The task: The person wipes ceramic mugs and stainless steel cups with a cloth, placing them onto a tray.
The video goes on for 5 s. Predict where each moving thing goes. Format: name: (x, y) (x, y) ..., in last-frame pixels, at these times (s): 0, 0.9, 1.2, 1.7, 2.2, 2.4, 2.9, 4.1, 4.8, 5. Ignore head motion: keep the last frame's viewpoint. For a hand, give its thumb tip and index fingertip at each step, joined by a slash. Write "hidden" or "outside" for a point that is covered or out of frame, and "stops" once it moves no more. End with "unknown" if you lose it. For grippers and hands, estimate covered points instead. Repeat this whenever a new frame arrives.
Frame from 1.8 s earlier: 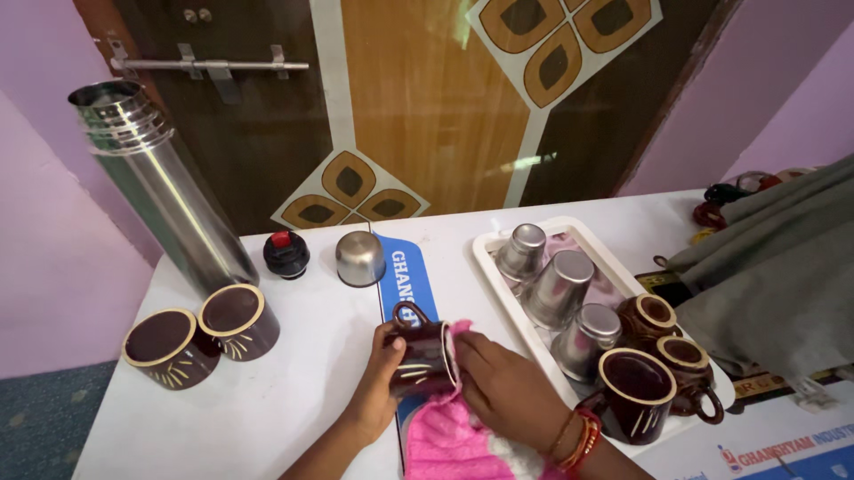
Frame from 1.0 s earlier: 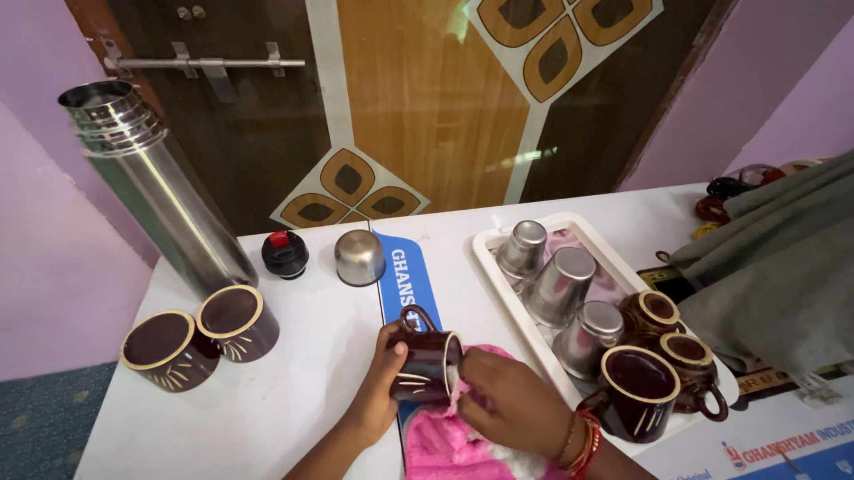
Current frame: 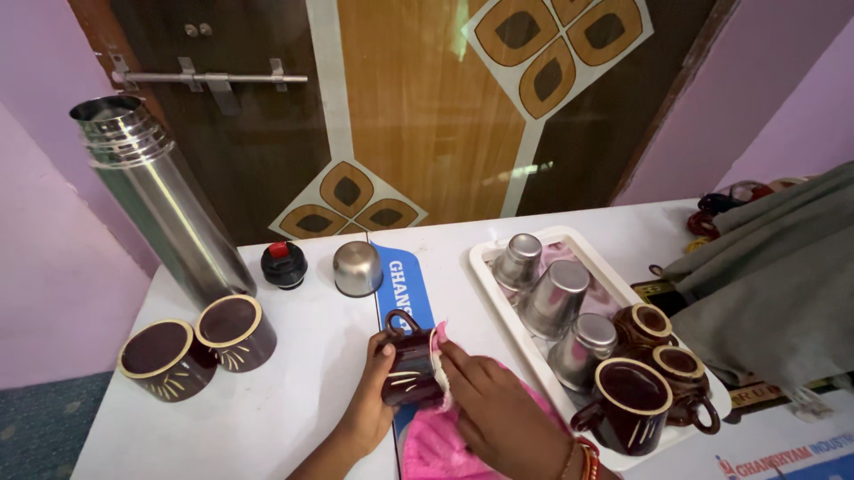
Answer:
dark brown ceramic mug: (411, 368) (415, 367) (403, 364) (410, 363) (423, 377) (418, 371) (411, 364) (418, 368) (424, 384) (417, 370)
pink and white cloth: (444, 441) (444, 432) (440, 432) (443, 434) (458, 432) (458, 430) (447, 427) (465, 428) (471, 432) (460, 429)
left hand: (385, 345)/(400, 334) (388, 347)/(403, 335) (377, 344)/(396, 332) (374, 345)/(395, 329) (397, 352)/(416, 339) (386, 346)/(410, 334) (379, 342)/(397, 328) (387, 343)/(406, 328) (405, 358)/(420, 341) (386, 347)/(408, 335)
right hand: (461, 419)/(441, 356) (465, 389)/(448, 350) (442, 410)/(429, 360) (448, 398)/(451, 344) (462, 393)/(451, 369) (465, 390)/(447, 352) (460, 415)/(440, 380) (465, 381)/(448, 330) (472, 371)/(458, 359) (448, 417)/(435, 403)

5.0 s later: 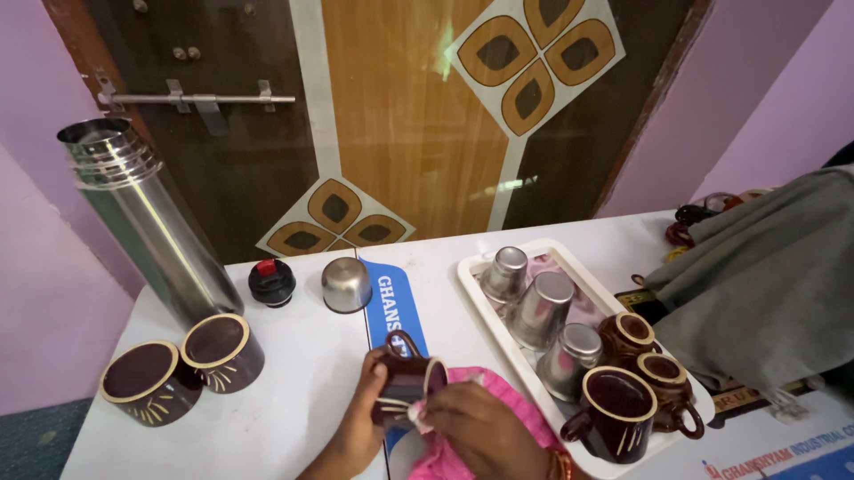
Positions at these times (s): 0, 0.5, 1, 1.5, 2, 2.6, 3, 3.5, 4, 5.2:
dark brown ceramic mug: (407, 388) (402, 394) (388, 387) (386, 388) (381, 389) (390, 393) (386, 391) (377, 377) (414, 392) (390, 375)
pink and white cloth: (451, 447) (455, 441) (439, 444) (440, 447) (443, 447) (452, 439) (451, 448) (485, 412) (453, 451) (484, 407)
left hand: (375, 366)/(398, 352) (367, 363)/(396, 347) (352, 358)/(386, 346) (344, 362)/(374, 345) (338, 362)/(368, 343) (347, 364)/(376, 343) (344, 364)/(371, 344) (334, 359)/(362, 342) (388, 380)/(404, 357) (346, 370)/(372, 348)
right hand: (438, 434)/(425, 421) (459, 369)/(447, 364) (443, 416)/(418, 384) (437, 409)/(432, 378) (440, 412)/(433, 389) (458, 379)/(449, 355) (435, 411)/(424, 362) (422, 448)/(418, 397) (436, 441)/(421, 415) (405, 466)/(380, 439)

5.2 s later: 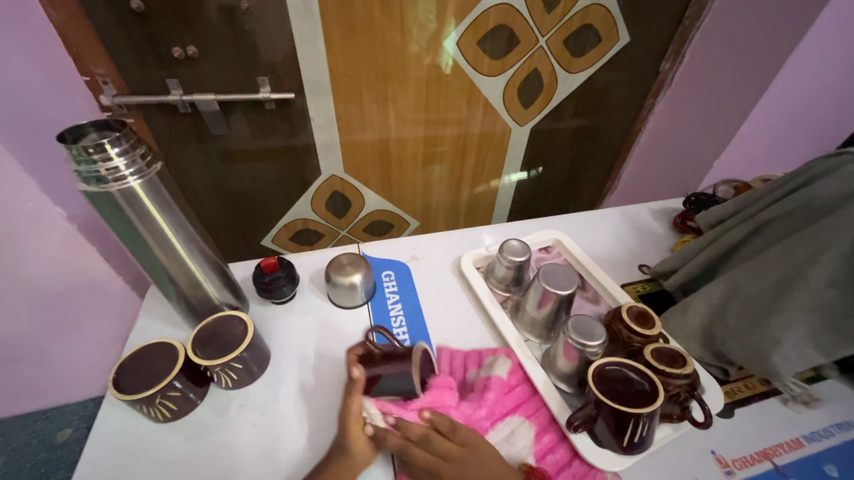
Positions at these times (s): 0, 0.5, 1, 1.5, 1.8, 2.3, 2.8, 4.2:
dark brown ceramic mug: (396, 372) (386, 370) (390, 384) (402, 397) (413, 414) (415, 407) (407, 386) (443, 420)
pink and white cloth: (491, 403) (488, 400) (499, 396) (470, 436) (475, 438) (469, 444) (461, 437) (506, 408)
left hand: (352, 367)/(378, 345) (347, 352)/(384, 331) (353, 355)/(401, 335) (364, 365)/(401, 354) (386, 371)/(413, 362) (382, 368)/(407, 357) (368, 357)/(391, 341) (442, 473)/(443, 433)
right hand: (413, 462)/(388, 436) (417, 463)/(414, 455) (428, 433)/(418, 416) (454, 387)/(447, 349) (470, 411)/(442, 384) (456, 385)/(440, 354) (465, 374)/(464, 351) (456, 454)/(443, 394)

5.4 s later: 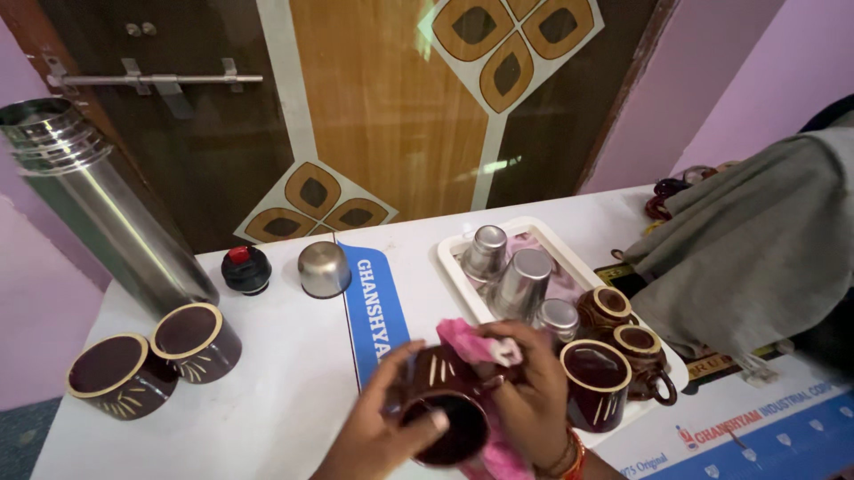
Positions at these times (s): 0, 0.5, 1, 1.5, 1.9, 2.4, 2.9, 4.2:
dark brown ceramic mug: (439, 401) (391, 392) (381, 373) (384, 392) (385, 420) (382, 389) (403, 381) (426, 438)
pink and white cloth: (491, 400) (495, 440) (468, 413) (465, 425) (477, 398) (440, 408) (459, 408) (447, 416)
left hand: (440, 419)/(424, 343) (406, 396)/(383, 344) (421, 411)/(373, 354) (428, 426)/(365, 353) (427, 463)/(378, 423) (418, 427)/(362, 396) (430, 425)/(347, 367) (395, 446)/(403, 409)
right hand: (482, 363)/(493, 330) (470, 428)/(453, 399) (447, 453)/(418, 367) (449, 460)/(419, 395) (426, 479)/(402, 359) (443, 425)/(444, 346) (440, 432)/(435, 409) (422, 451)/(409, 415)

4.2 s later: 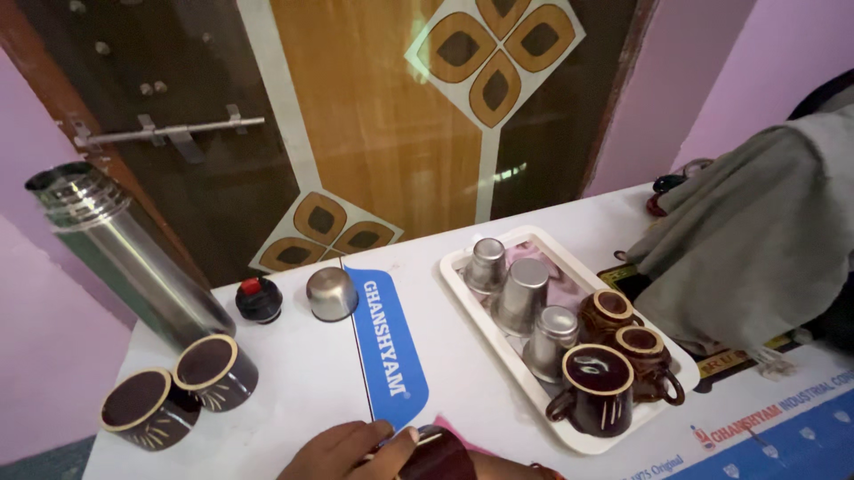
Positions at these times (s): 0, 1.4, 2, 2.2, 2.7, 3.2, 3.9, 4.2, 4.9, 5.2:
dark brown ceramic mug: (434, 457) (422, 419) (423, 436) (429, 454) (427, 435) (426, 442) (426, 410) (422, 428) (405, 451) (430, 436)
pink and white cloth: (455, 435) (519, 404) (491, 409) (483, 424) (489, 437) (505, 409) (500, 417) (497, 413) (485, 413) (500, 408)
left hand: (404, 467)/(410, 430) (401, 442)/(404, 361) (411, 449)/(403, 390) (413, 448)/(419, 409) (404, 457)/(400, 356) (373, 417)/(410, 373) (405, 432)/(395, 365) (403, 478)/(409, 385) (362, 395)/(409, 375) (430, 462)/(414, 389)
right hand: (432, 471)/(417, 436) (422, 458)/(397, 430) outside/(394, 429) outside/(399, 451) outside/(411, 427) outside/(402, 426) (427, 462)/(400, 423) outside/(417, 441) outside/(412, 431) (440, 463)/(417, 420)

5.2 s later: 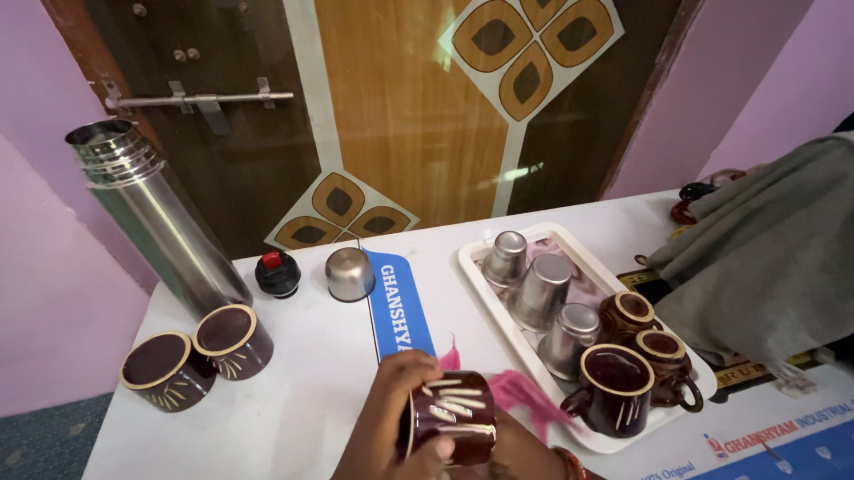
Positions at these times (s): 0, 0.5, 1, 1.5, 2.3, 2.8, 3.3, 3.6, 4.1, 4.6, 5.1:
dark brown ceramic mug: (451, 417) (444, 426) (442, 420) (447, 412) (455, 420) (432, 433) (443, 437) (433, 387) (438, 396) (418, 372) (436, 390)
pink and white cloth: (518, 396) (539, 389) (522, 402) (524, 405) (524, 428) (519, 426) (500, 419) (490, 407) (467, 458) (472, 421) (470, 459)
left hand: (451, 443)/(436, 370) (429, 417)/(431, 378) (378, 402)/(430, 352) (395, 427)/(429, 343) (442, 447)/(443, 380) (395, 380)/(435, 383) (438, 466)/(435, 435) (403, 381)/(413, 333) (428, 423)/(411, 358) (372, 349)/(402, 333) (425, 414)/(418, 350)
right hand: (455, 445)/(433, 401) (469, 475)/(435, 422) (457, 479)/(436, 412) (449, 469)/(438, 402) outside/(415, 438) outside/(426, 459) outside/(431, 473) (452, 446)/(452, 429) (452, 453)/(416, 409) (450, 421)/(445, 408) (449, 425)/(418, 393)

